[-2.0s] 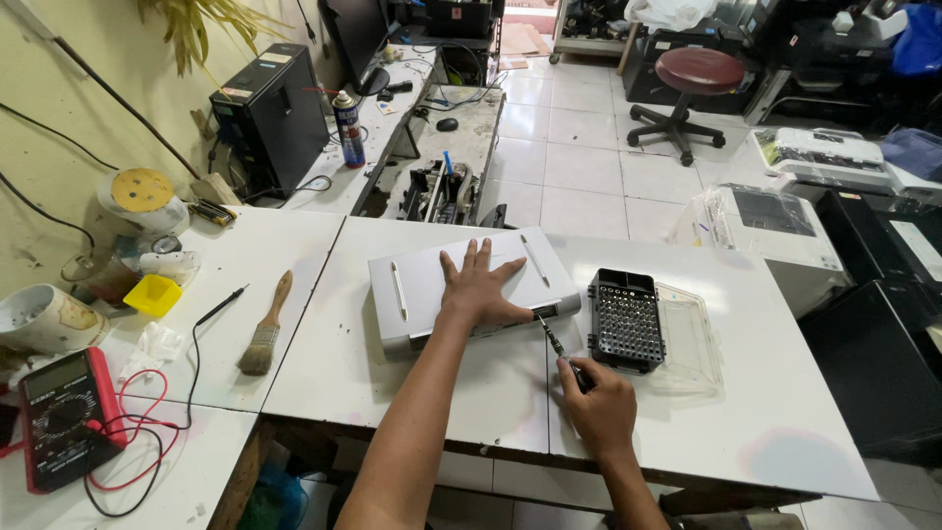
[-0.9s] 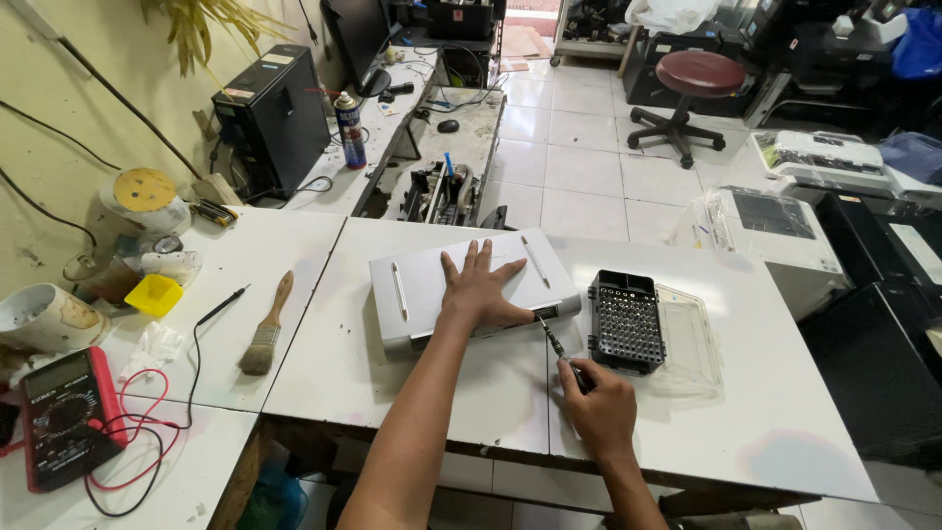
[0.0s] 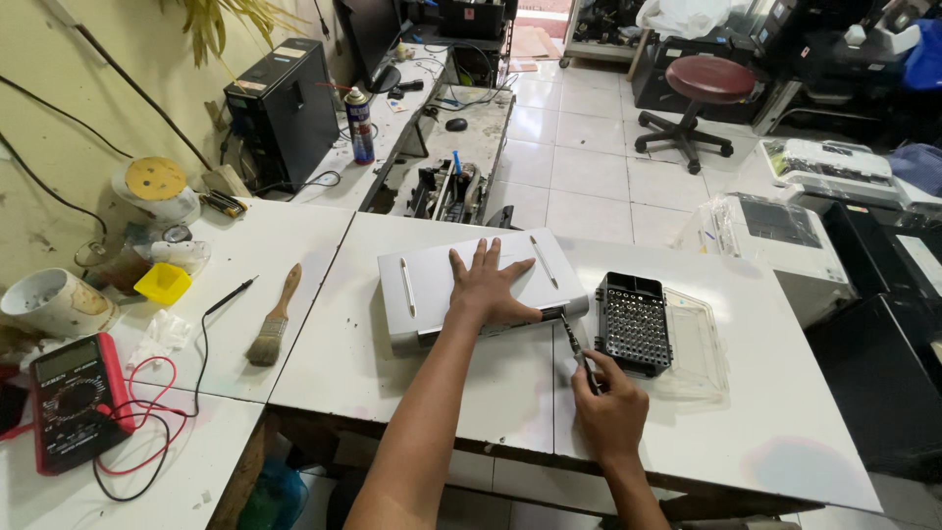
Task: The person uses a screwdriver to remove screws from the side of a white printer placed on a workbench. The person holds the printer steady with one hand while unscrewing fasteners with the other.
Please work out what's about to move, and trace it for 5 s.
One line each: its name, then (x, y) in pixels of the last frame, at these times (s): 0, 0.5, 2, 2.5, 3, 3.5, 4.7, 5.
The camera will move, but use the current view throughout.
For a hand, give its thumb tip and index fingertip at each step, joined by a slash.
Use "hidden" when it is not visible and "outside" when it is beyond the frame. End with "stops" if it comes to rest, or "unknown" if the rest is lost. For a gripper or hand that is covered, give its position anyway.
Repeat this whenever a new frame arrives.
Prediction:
black and silver screwdriver: (580, 356) (581, 355) (580, 342) (576, 339) (572, 335) (576, 344) (549, 342) (552, 348)
left hand: (540, 318)/(531, 261) (540, 318)/(531, 261) (553, 318)/(531, 263) (554, 312)/(529, 261) (554, 312)/(527, 261) (552, 311)/(526, 260) (450, 336)/(467, 295) (455, 318)/(455, 307)
right hand: (581, 372)/(583, 353) (579, 370)/(584, 351) (585, 352)/(579, 343) (577, 346)/(572, 347) (571, 348)/(575, 340) (570, 348)/(580, 335) (542, 351)/(546, 349) (542, 353)/(546, 351)

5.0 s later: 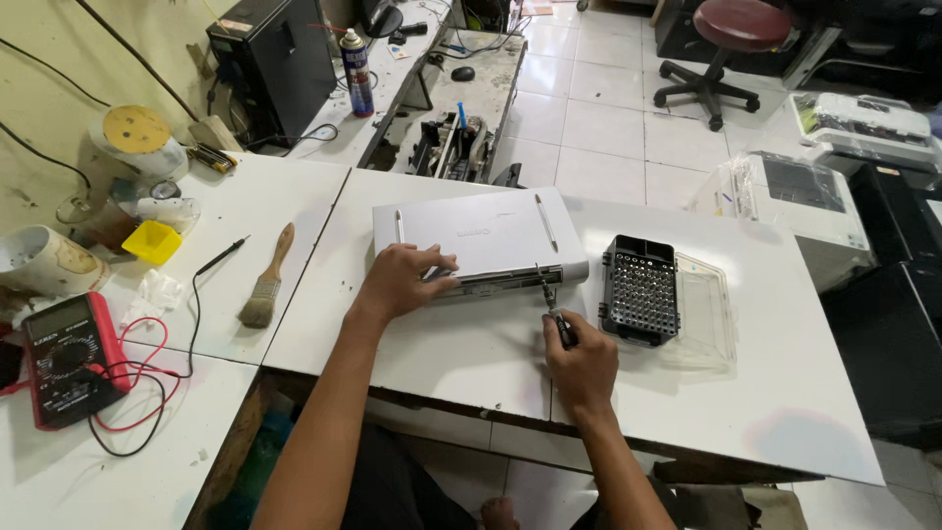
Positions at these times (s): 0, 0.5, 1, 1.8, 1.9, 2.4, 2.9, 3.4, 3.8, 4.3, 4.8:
black and silver screwdriver: (556, 314) (517, 328) (520, 330) (519, 329) (520, 328) (530, 316) (532, 317) stops
left hand: (456, 281)/(456, 269) (442, 282)/(447, 269) (438, 281)/(441, 273) (446, 277)/(437, 273) (449, 269)/(440, 270) (442, 262)/(440, 267) (492, 304)/(476, 273) (496, 278)/(496, 279) (486, 275)/(480, 268) (496, 278)/(491, 253) (487, 280)/(493, 250)
right hand: (546, 319)/(550, 317) (517, 341)/(525, 329) (518, 342)/(530, 323) (521, 341)/(528, 325) (522, 342)/(530, 324) (541, 332)/(539, 313) (541, 331)/(538, 315) (547, 331)/(544, 314) (544, 334)/(542, 313) (547, 333)/(543, 315) (544, 325)/(544, 309)

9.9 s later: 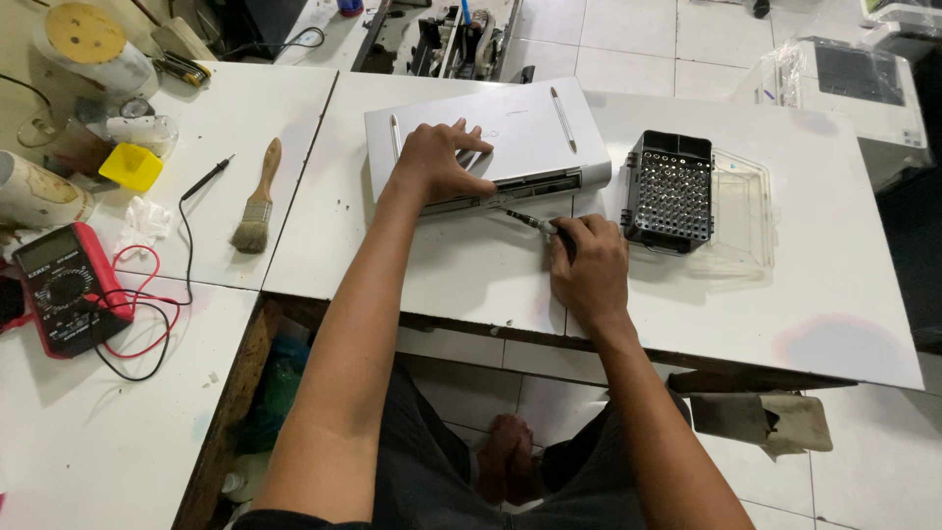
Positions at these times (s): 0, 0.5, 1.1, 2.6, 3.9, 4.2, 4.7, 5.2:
white portable printer: (486, 147) (490, 150) (485, 154) (481, 150) (470, 175) stops
black and silver screwdriver: (543, 225) (594, 223) (597, 217) (592, 220) (578, 244) (582, 241) stops
left hand: (505, 186)/(491, 147) (519, 198)/(497, 152) (563, 191)/(541, 136) (573, 179)/(552, 95) (544, 209)/(549, 127) (549, 207)/(551, 125) (552, 204)/(544, 124) (554, 203)/(544, 122)
right hand: (555, 237)/(554, 224) (599, 238)/(602, 229) (602, 224)/(598, 225) (599, 216)/(590, 225) (578, 252)/(585, 259) (582, 241)/(583, 259) (584, 247)/(595, 241) (584, 256)/(581, 240)

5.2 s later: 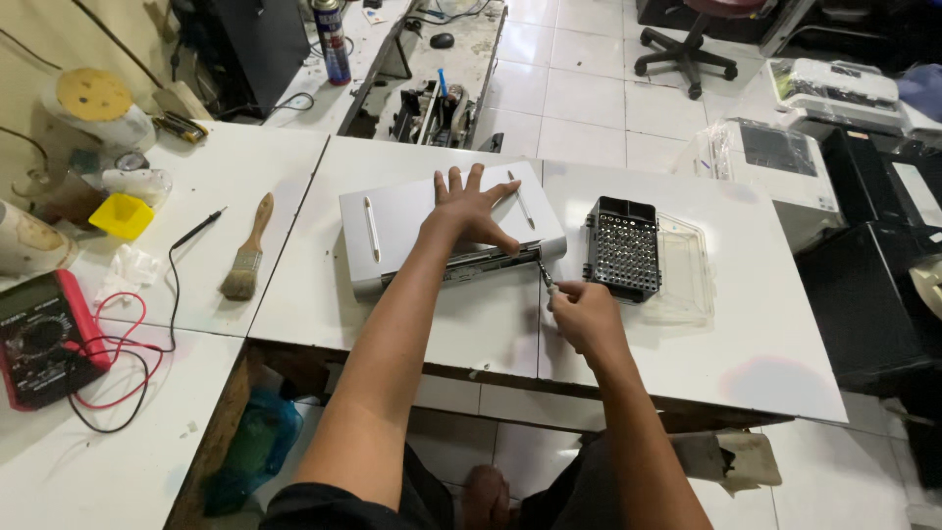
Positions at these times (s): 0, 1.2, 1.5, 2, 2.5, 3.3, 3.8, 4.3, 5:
right hand: (554, 304)/(550, 290) (553, 293)/(560, 292) (567, 292)/(565, 281) (562, 298)/(568, 280) (571, 286)/(568, 283) (562, 278)/(558, 291) (565, 283)/(566, 283) (555, 289)/(565, 289) (547, 284)/(550, 290)

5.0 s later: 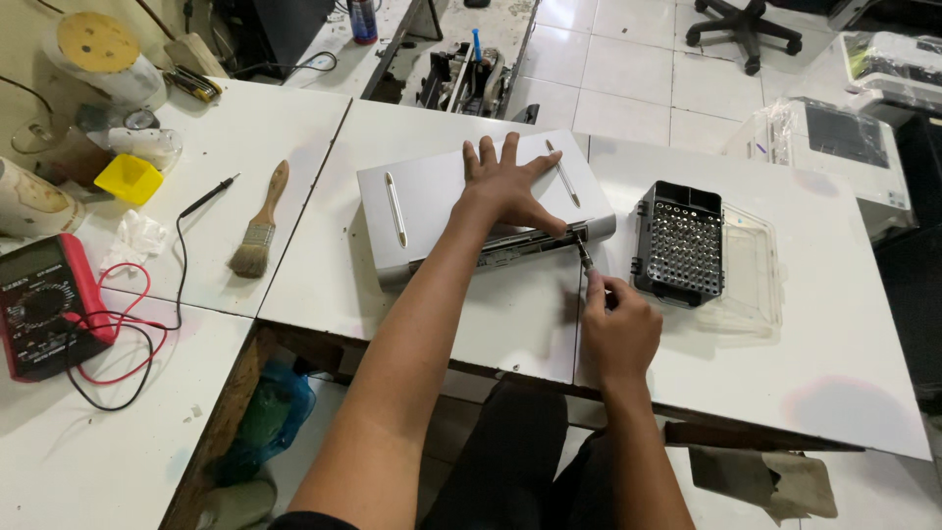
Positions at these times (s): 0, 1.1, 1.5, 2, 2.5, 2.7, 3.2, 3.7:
white portable printer: (484, 208) (483, 209) (482, 206) (483, 208) (474, 201) (471, 210) (481, 213) (488, 239)
black and silver screwdriver: (592, 269) (590, 292) (592, 290) (590, 289) (591, 290) (591, 286) (595, 290) (608, 301)
left hand: (578, 238)/(555, 159) (571, 256)/(557, 159) (552, 264)/(554, 172) (504, 280)/(525, 207) (529, 252)/(466, 190) (554, 258)/(480, 197) (491, 246)/(460, 204) (538, 312)/(539, 259)
right hand: (592, 275)/(592, 282) (598, 308)/(605, 295) stops

